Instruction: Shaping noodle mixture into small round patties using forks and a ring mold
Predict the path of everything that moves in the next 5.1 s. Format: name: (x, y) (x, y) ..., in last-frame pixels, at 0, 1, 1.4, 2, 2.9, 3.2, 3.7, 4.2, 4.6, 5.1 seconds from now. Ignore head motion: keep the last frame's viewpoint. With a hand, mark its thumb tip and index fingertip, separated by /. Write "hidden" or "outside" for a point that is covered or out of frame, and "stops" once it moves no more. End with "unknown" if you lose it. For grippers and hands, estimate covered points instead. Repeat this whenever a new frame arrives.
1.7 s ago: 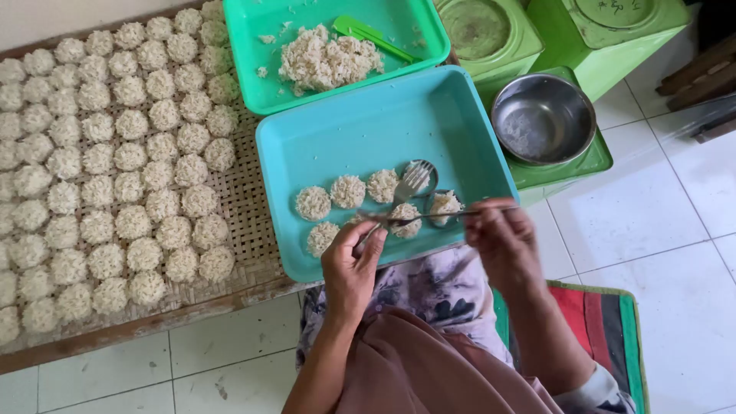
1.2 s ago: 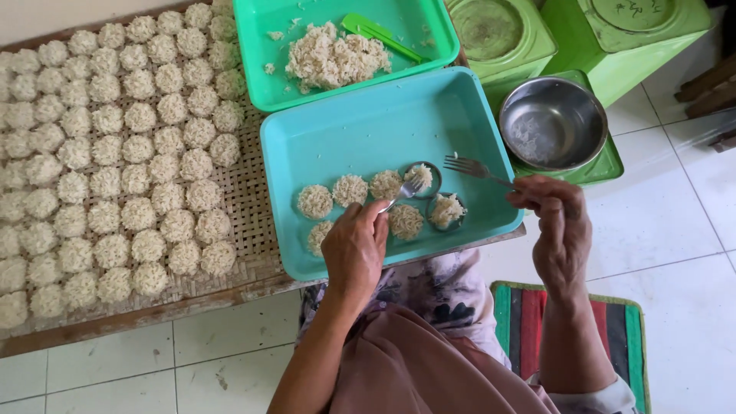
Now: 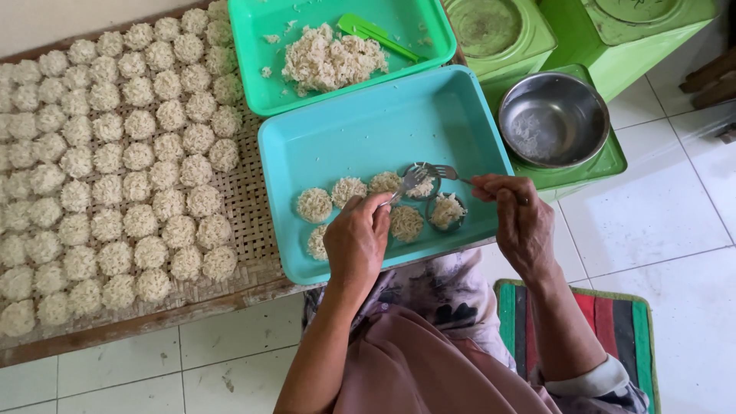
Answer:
small metal fork: (400, 190) (385, 200) (393, 193) (390, 200) (402, 198) (401, 199) (397, 196) (387, 198) (395, 193) (398, 197)
left hand: (386, 209)/(390, 198) (371, 217)/(376, 207) (379, 211)/(382, 201) (376, 217)/(381, 205) (388, 213)/(394, 202) (388, 217)/(394, 206) (384, 211)/(388, 202) (375, 216)/(379, 204) (380, 210)/(384, 200) (381, 213)/(388, 202)
right hand: (505, 184)/(489, 187) (497, 179)/(483, 184) (500, 178)/(484, 185) (516, 172)/(499, 178) (499, 189)/(486, 193) (507, 178)/(492, 184) (500, 181)/(487, 184) (478, 181)/(466, 185) (486, 184)/(474, 188) (487, 182)/(475, 186)

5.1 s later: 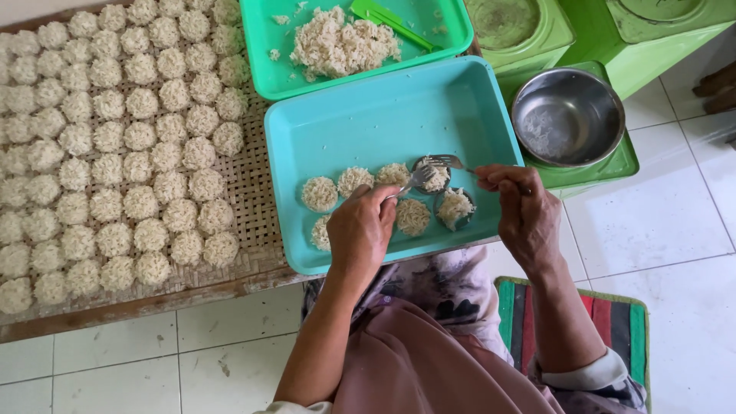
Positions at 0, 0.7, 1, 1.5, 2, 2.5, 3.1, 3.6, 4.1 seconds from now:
small metal fork: (408, 186) (405, 183) (408, 180) (408, 184) (382, 180) (390, 189) (394, 192) (406, 189) (398, 196)
large metal fork: (470, 170) (472, 170) (465, 169) (477, 165) (467, 164) (460, 174) (467, 168) (486, 176) (480, 172)
left hand: (390, 202)/(397, 191) (388, 201)/(393, 191) (390, 200)/(396, 188) (391, 201)/(396, 191) (367, 199)/(373, 188) (374, 209)/(379, 198) (383, 206)/(387, 194) (389, 203)/(390, 193) (386, 211)/(391, 202)
right hand: (503, 175)/(490, 178) (506, 176)/(492, 179) (493, 177)/(481, 182) (515, 173)/(498, 178) (505, 169)/(488, 174) (485, 177)/(476, 179) (500, 167)/(492, 172) (530, 181)/(521, 177) (524, 173)/(509, 179)

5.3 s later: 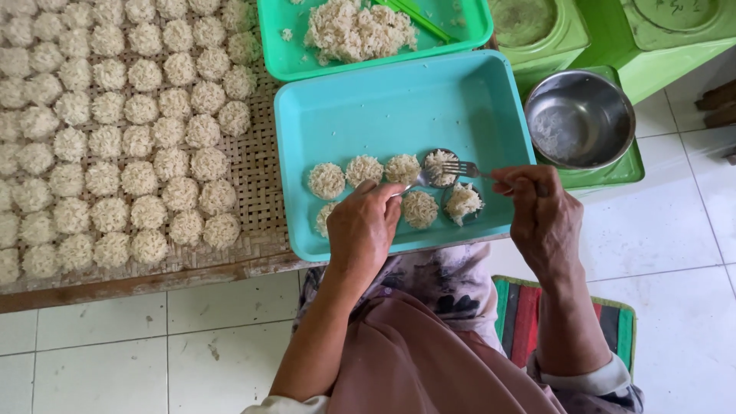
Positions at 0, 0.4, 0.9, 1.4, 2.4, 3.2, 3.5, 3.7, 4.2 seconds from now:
small metal fork: (409, 187) (417, 184) (427, 188) (406, 177) (411, 177) (438, 221) (439, 226) (443, 222) (439, 216)
large metal fork: (486, 175) (499, 175) (491, 162) (481, 162) (499, 162) (518, 205) (511, 204) (514, 208) (509, 216)
left hand: (397, 202)/(402, 192) (398, 201)/(404, 190) (406, 203)/(411, 194) (392, 195)/(395, 184) (394, 194)/(400, 182) (417, 238)/(424, 226) (419, 240)/(427, 230) (421, 237)/(428, 228) (413, 226)/(419, 221)
right hand: (523, 175)/(509, 182) (536, 180)/(521, 186) (522, 170)/(509, 173) (520, 169)/(505, 176) (546, 168)/(528, 173) (573, 206)/(545, 211) (564, 210)/(535, 209) (564, 217)/(540, 218) (552, 241)/(535, 239)

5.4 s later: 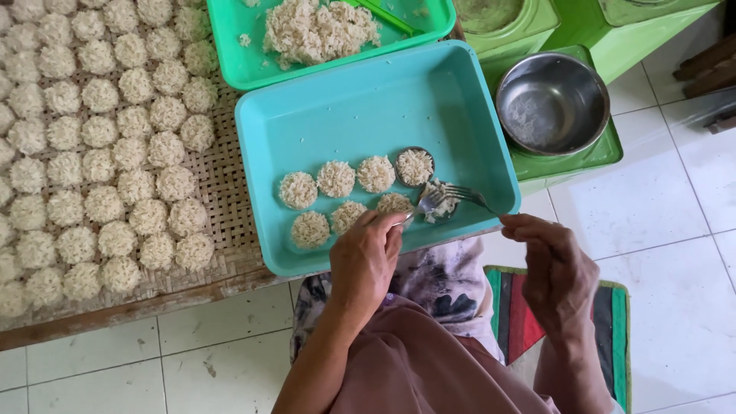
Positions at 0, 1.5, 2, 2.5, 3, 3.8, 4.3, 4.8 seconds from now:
large metal fork: (489, 207) (494, 201) (485, 202) (491, 201) (495, 207) (476, 204) (472, 203) (486, 205)
right hand: (535, 231)/(514, 234) (537, 227)/(529, 217) (531, 216)/(515, 219) (534, 219)/(531, 216) (541, 222)/(537, 217) (520, 216)/(504, 220) (513, 214)/(499, 219) (533, 214)/(527, 211)

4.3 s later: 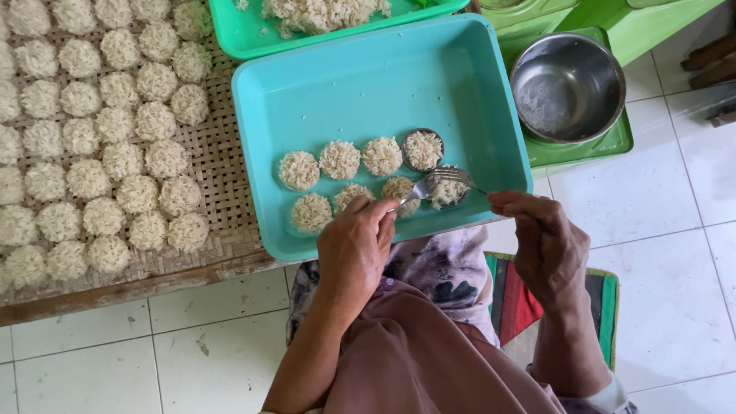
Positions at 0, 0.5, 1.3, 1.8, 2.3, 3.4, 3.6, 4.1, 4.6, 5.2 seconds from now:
small metal fork: (409, 197) (414, 193) (412, 198) (401, 194) (406, 205) (430, 196) (427, 197) (428, 199) (405, 223) (414, 205)
large metal fork: (480, 191) (494, 194) (495, 199) (494, 193) (487, 191) (506, 200) (519, 189) (516, 196) (482, 211) (490, 199)
left hand: (391, 216)/(397, 202) (391, 214)/(395, 199) (388, 217)/(395, 202) (377, 218)/(378, 200) (385, 223)/(392, 211) (409, 214)/(412, 197) (406, 216)/(411, 197) (407, 217)/(412, 200) (381, 240)/(385, 226) (391, 224)/(395, 211)
right hand: (522, 204)/(508, 209) (543, 205)/(537, 201) (539, 212)/(536, 213) (542, 205)/(538, 207) (530, 198)/(518, 200) (550, 214)/(546, 209) (569, 205)/(568, 202) (567, 219)/(563, 214) (526, 239)/(519, 235) (533, 219)/(530, 218)

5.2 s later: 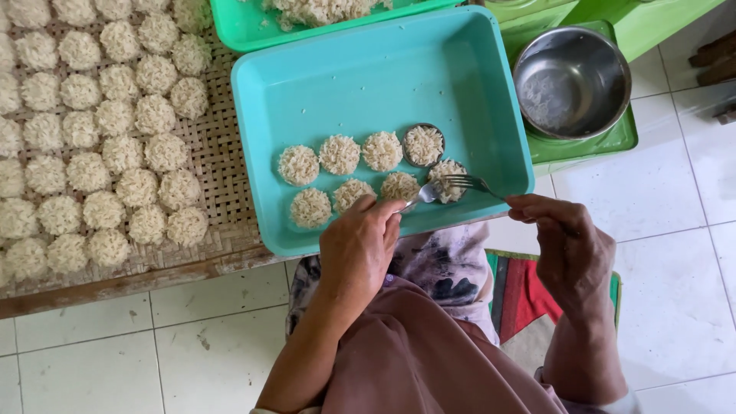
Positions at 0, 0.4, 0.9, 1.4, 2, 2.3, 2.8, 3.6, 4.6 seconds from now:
small metal fork: (416, 199) (417, 198) (417, 197) (419, 188) (421, 191) (430, 195) (422, 195) (391, 185) (390, 180)
large metal fork: (493, 193) (492, 183) (510, 177) (497, 181) (512, 188) (516, 192) (512, 191) (497, 165) (486, 158)
left hand: (393, 218)/(397, 204) (396, 216)/(400, 202) (395, 216)/(398, 203) (399, 206)/(404, 196) (400, 210)/(405, 195) (407, 212)/(412, 197) (399, 213)/(406, 197) (372, 212)/(374, 191) (374, 198)/(381, 184)
right hand: (537, 214)/(534, 213) (533, 198)/(531, 198) (563, 190)/(556, 186) (548, 189)/(534, 195) (564, 201)/(557, 199) (565, 207)/(561, 202) (556, 205)/(550, 201) (556, 156)/(550, 160) (532, 152)/(520, 159)

